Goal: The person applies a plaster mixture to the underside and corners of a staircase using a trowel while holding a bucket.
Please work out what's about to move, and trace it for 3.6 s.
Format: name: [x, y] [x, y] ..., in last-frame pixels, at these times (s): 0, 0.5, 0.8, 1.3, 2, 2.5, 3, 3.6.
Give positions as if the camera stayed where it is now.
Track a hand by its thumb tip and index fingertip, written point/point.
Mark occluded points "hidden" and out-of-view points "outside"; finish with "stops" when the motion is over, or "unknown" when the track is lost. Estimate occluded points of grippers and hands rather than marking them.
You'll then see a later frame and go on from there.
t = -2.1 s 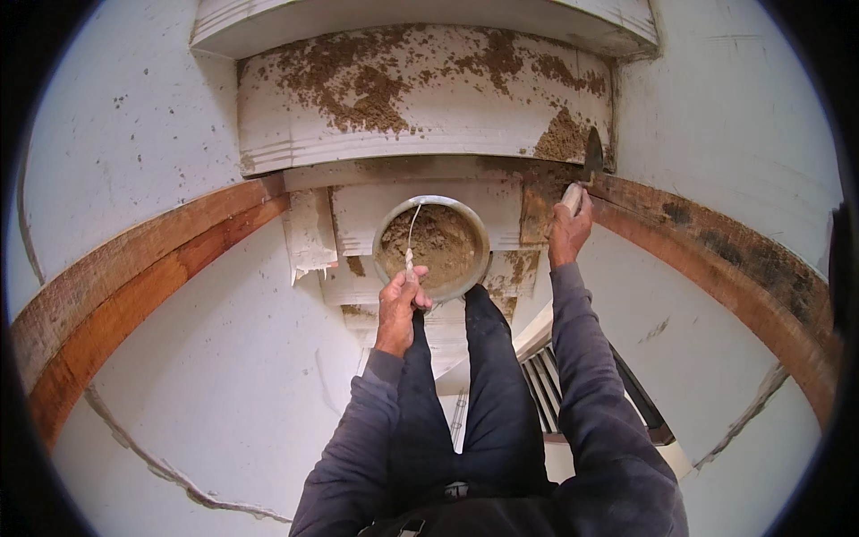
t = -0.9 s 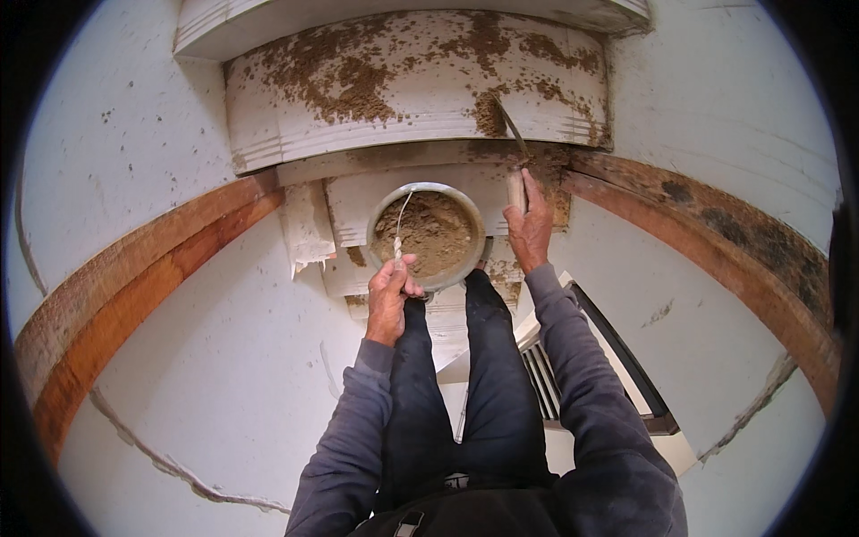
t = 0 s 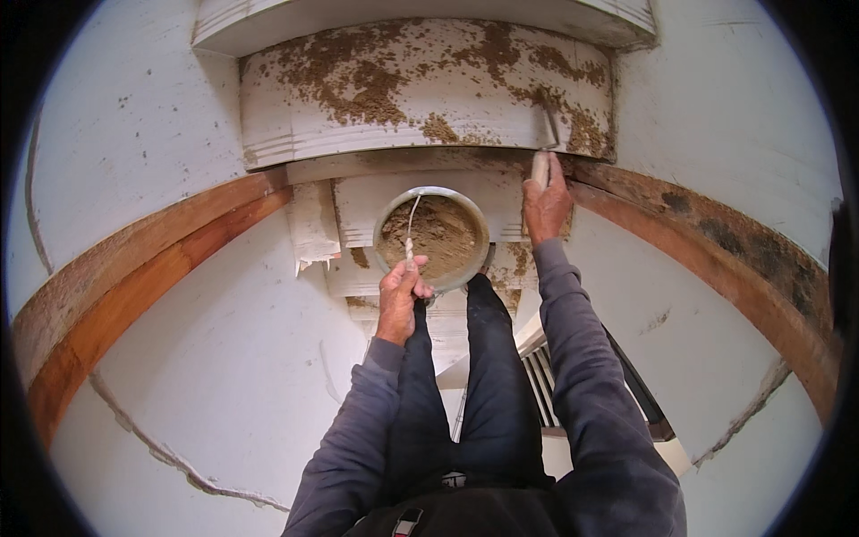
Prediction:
grey bucket of plaster: [431, 240] [400, 265] [357, 300] [326, 353] [327, 356] [343, 379] [372, 401] [372, 396]
pointed trowel with wooden handle: [546, 134] [451, 86] [382, 125] [424, 60] [395, 64] [297, 73] [293, 95] [268, 72]
left hand: [413, 263]/[425, 260] [400, 301]/[411, 298] [355, 352]/[368, 349] [314, 396]/[327, 395] [310, 405]/[323, 403] [342, 423]/[351, 419] [367, 438]/[379, 438] [371, 436]/[383, 436]
right hand: [531, 181]/[552, 153] [468, 149]/[472, 112] [425, 172]/[416, 136] [438, 111]/[446, 75] [393, 119]/[407, 89] [322, 119]/[326, 80] [334, 134]/[322, 100] [327, 92]/[299, 79]

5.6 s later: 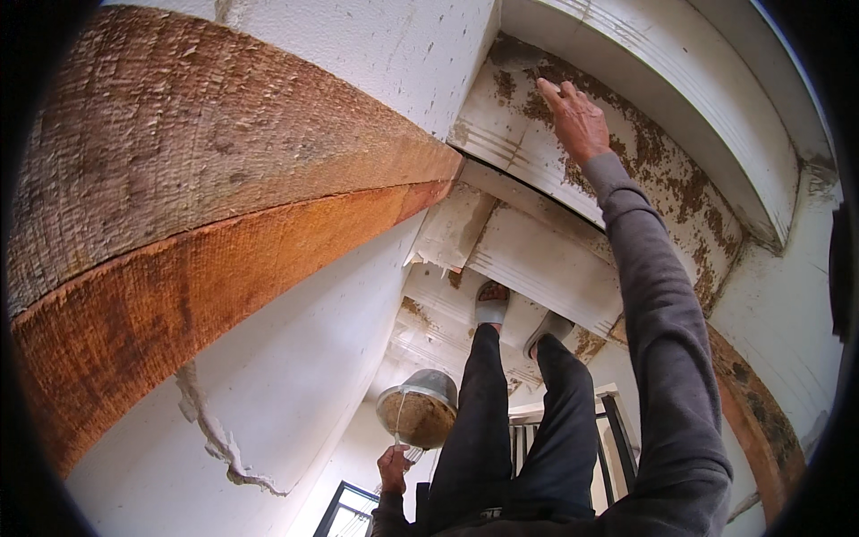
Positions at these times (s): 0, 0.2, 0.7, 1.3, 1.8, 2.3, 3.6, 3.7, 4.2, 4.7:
grey bucket of plaster: [417, 412] [416, 413] [418, 411] [419, 412] [417, 413] [413, 411] [408, 404] [408, 404] [401, 398] [399, 394]
pointed trowel with wooden handle: [521, 64] [539, 77] [523, 86] [523, 85] [659, 196] [548, 163] [702, 282] [682, 270] [644, 267] [673, 239]
left hand: [398, 447]/[409, 450] [399, 448]/[408, 450] [399, 447]/[408, 449] [401, 449]/[411, 452] [397, 447]/[407, 449] [392, 443]/[401, 445] [379, 438]/[387, 439] [378, 436]/[385, 437] [372, 427]/[379, 428] [370, 422]/[378, 424]
right hand: [563, 106]/[545, 83] [572, 137]/[563, 106] [536, 120]/[533, 102] [527, 119]/[527, 103] [656, 223]/[651, 209] [559, 213]/[556, 192] [693, 295]/[689, 286] [674, 298]/[670, 286] [629, 316]/[633, 293] [662, 269]/[663, 254]

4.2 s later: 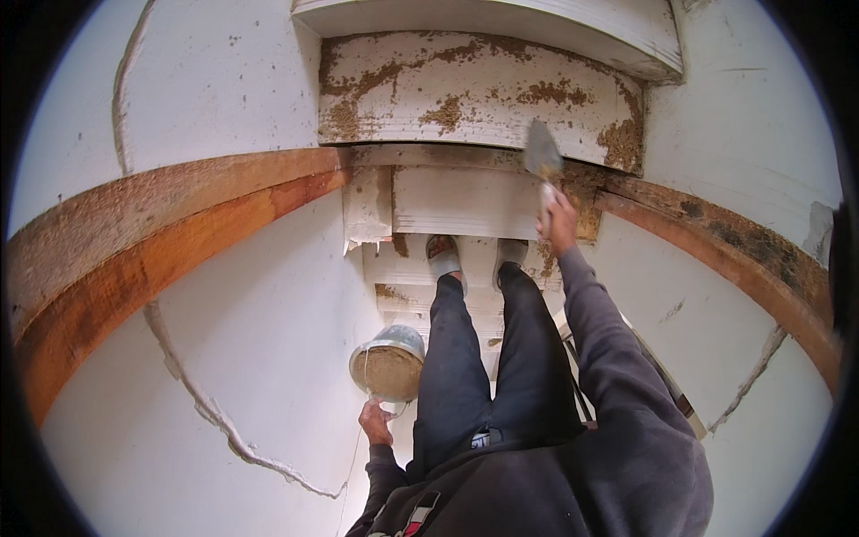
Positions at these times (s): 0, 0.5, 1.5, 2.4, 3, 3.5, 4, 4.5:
grey bucket of plaster: [388, 367] [382, 362] [385, 359] [379, 337] [382, 316] [385, 303] [397, 266] [416, 170]
pointed trowel with wooden handle: [544, 160] [560, 123] [575, 132] [627, 148] [571, 131] [567, 211] [593, 263] [576, 320]
left hand: [373, 401]/[381, 400] [367, 396]/[376, 396] [365, 394]/[375, 392] [355, 376]/[364, 374] [357, 355]/[366, 352] [360, 334]/[368, 329] [381, 285]/[381, 278] [388, 145]/[391, 143]
right hand: [549, 209]/[546, 187] [562, 153]/[561, 141] [570, 157]/[569, 151] [612, 178]/[624, 167] [582, 181]/[589, 155] [574, 256]/[581, 239] [580, 313]/[592, 307] [559, 360]/[568, 358]

